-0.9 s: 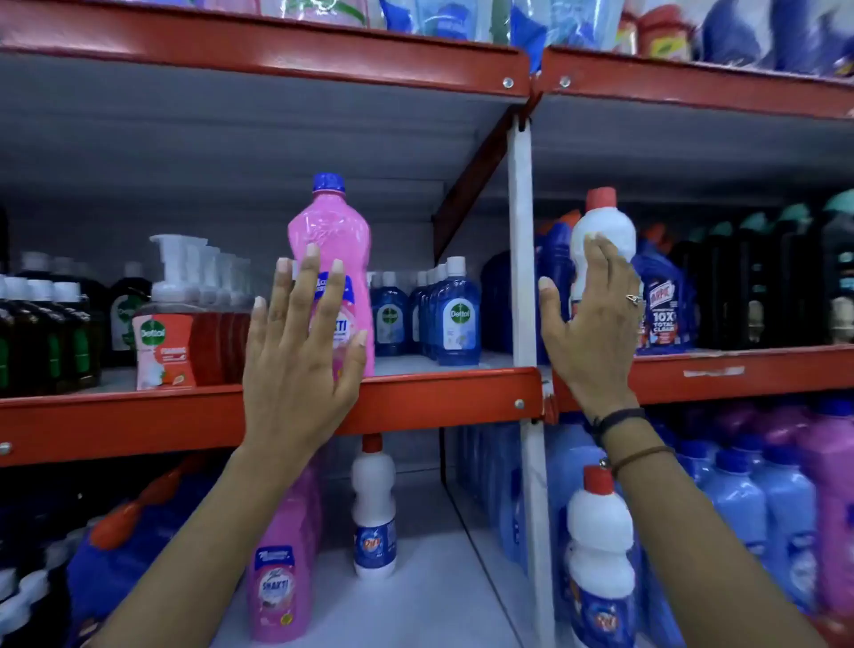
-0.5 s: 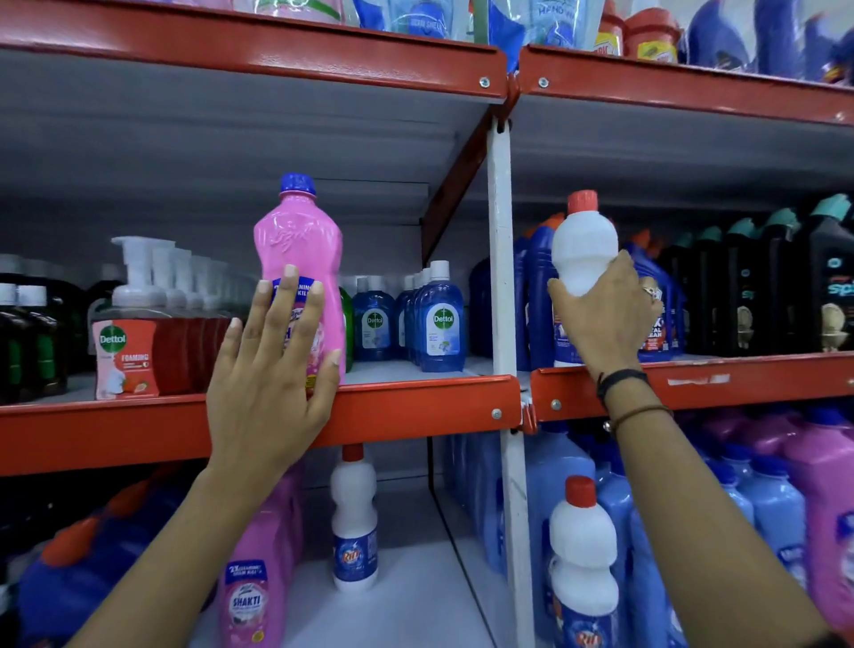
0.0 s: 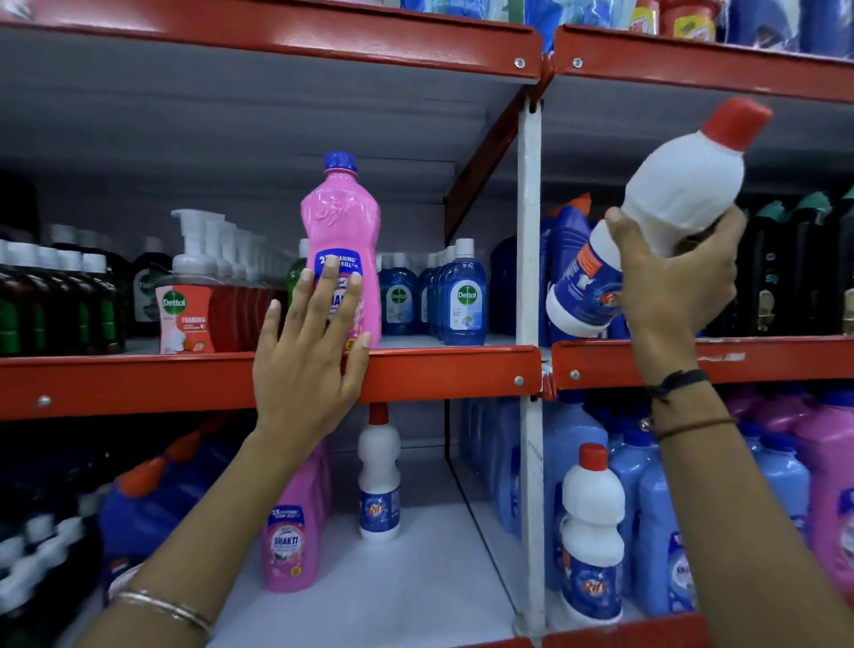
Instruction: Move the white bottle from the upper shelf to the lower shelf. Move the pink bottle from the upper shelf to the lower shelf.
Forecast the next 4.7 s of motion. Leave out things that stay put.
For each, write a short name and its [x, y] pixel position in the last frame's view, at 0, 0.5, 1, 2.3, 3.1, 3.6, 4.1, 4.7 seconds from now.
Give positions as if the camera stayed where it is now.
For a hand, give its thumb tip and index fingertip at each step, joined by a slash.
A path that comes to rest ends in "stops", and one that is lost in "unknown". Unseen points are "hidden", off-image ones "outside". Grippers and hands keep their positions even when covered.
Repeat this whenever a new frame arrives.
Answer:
white bottle with red cap: [654, 222] [508, 377] [396, 500] [372, 491] stops
white bottle with red cap: [591, 534] [591, 534] [591, 534] [591, 534] [592, 519] [400, 532] [376, 535] [373, 536]
left hand: [359, 332]/[349, 278] [327, 363]/[325, 309] [323, 358]/[323, 310] [324, 359]/[327, 310] [321, 360]/[322, 309] [321, 358]/[320, 309] [325, 359]/[323, 310] [242, 364]/[229, 305]
right hand: [618, 205]/[696, 199] [475, 375]/[536, 347] [364, 503]/[418, 465] [428, 479]/[471, 461] [559, 509]/[613, 481] [373, 540]/[419, 490] [352, 534]/[395, 499] [358, 364]/[397, 332]

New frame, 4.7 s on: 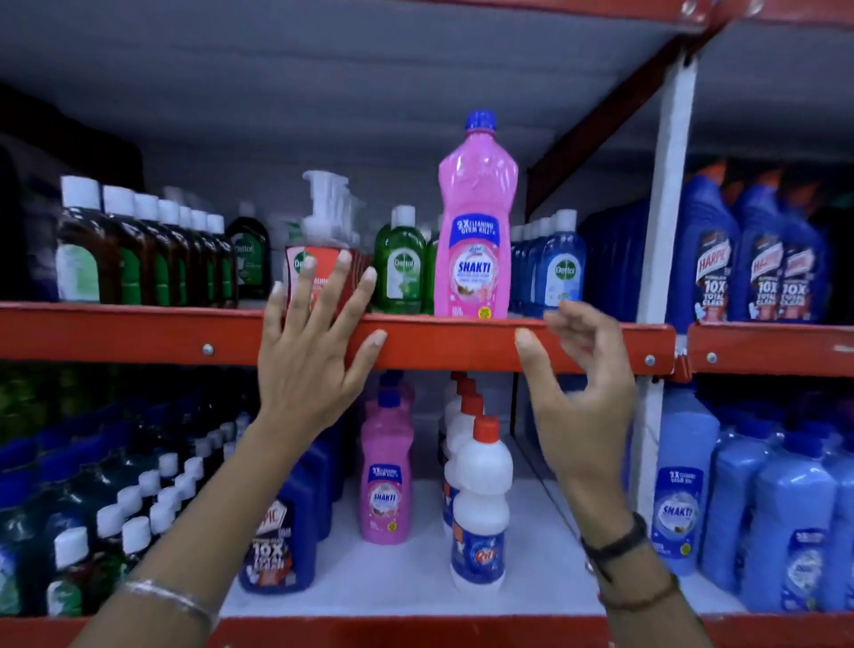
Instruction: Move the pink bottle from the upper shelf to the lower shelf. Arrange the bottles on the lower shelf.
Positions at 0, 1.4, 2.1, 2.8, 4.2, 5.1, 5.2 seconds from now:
pink Shakti bottle with blue cap: [475, 218] [413, 456] [381, 497] stops
left hand: [378, 328]/[365, 269] [342, 334]/[340, 282] [340, 331]/[340, 283] [442, 493]/[455, 449] [425, 525]/[439, 503] [330, 513]/[363, 493] [321, 520]/[353, 503]
right hand: [521, 332]/[554, 303] [359, 483]/[441, 452] [341, 503]/[410, 481] [513, 524]/[505, 490] [547, 535]/[508, 531] [441, 513]/[407, 506] [428, 523]/[409, 507]

